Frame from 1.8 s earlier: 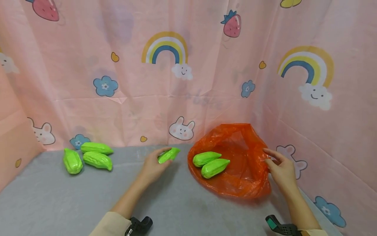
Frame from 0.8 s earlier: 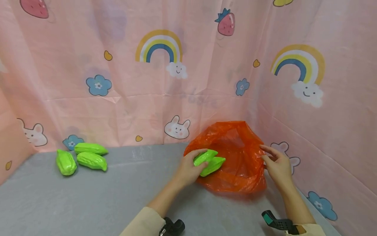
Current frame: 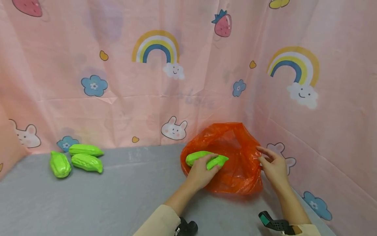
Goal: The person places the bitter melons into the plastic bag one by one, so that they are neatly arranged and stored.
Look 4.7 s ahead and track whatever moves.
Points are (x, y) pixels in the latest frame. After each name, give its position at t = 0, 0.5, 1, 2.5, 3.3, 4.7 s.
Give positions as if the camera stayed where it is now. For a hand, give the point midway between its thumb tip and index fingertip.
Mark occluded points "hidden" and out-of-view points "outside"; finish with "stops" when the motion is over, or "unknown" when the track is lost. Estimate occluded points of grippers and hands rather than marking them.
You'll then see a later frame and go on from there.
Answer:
green bitter melon: (216, 163) (219, 167) (220, 169) (220, 173) stops
left hand: (224, 160) (227, 162) (229, 163) (230, 167) (216, 163) (150, 152)

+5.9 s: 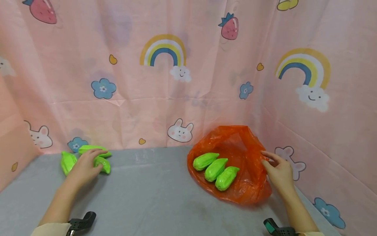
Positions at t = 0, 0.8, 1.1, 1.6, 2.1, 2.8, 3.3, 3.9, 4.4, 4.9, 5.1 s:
green bitter melon: (97, 164) (99, 164) (102, 164) (106, 163) (108, 163) (108, 163) (117, 161) (135, 159) (153, 154) (173, 147) (181, 148)
left hand: (112, 158) (112, 160) (112, 160) (112, 159) (115, 159) (117, 161) (126, 157) (143, 155) (162, 150) (182, 143) (188, 143)

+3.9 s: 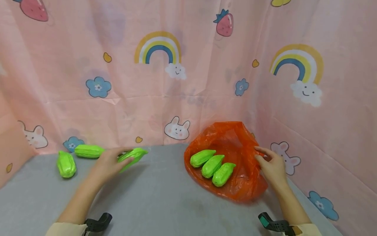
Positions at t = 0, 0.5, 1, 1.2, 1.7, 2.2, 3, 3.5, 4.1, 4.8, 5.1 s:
green bitter melon: (131, 157) (150, 152) (170, 144) (178, 145) (191, 142) (199, 142) (204, 146) (206, 149) (207, 154) (207, 157) (205, 158)
left hand: (140, 153) (158, 148) (178, 140) (185, 140) (198, 135) (206, 139) (211, 144) (214, 147) (216, 150) (215, 151) (209, 143)

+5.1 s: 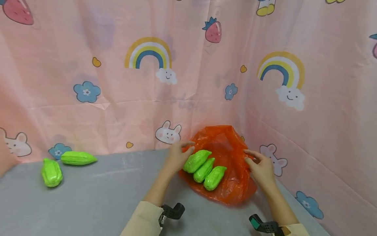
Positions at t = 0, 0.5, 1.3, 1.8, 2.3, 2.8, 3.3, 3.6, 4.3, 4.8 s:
green bitter melon: (52, 173) (52, 173) (52, 173) (52, 173) (52, 173) (49, 173) (47, 172) (48, 171) (68, 172) (98, 173)
left hand: (200, 146) (182, 145) (121, 143) (92, 146) (80, 150) (75, 157) (68, 164) (65, 166) (83, 163) (109, 162)

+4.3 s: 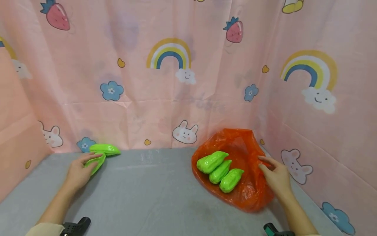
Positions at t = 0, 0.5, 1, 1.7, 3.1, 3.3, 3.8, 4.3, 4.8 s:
green bitter melon: (94, 165) (120, 168) (125, 169) (121, 165) (139, 152) (142, 150) (163, 144) (184, 141) (206, 146)
left hand: (107, 157) (130, 158) (133, 160) (134, 158) (147, 145) (153, 145) (173, 140) (193, 137) (214, 143)

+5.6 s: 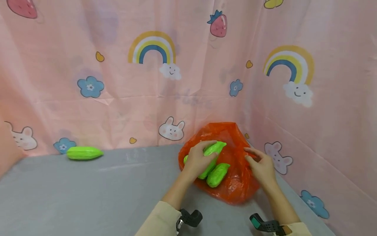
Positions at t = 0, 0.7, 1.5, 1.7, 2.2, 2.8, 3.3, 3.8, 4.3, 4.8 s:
green bitter melon: (213, 151) (215, 157) (216, 162) stops
left hand: (222, 146) (226, 152) (229, 158) (229, 158) (228, 157) (229, 156) (215, 154) (181, 149) (139, 145) (118, 146)

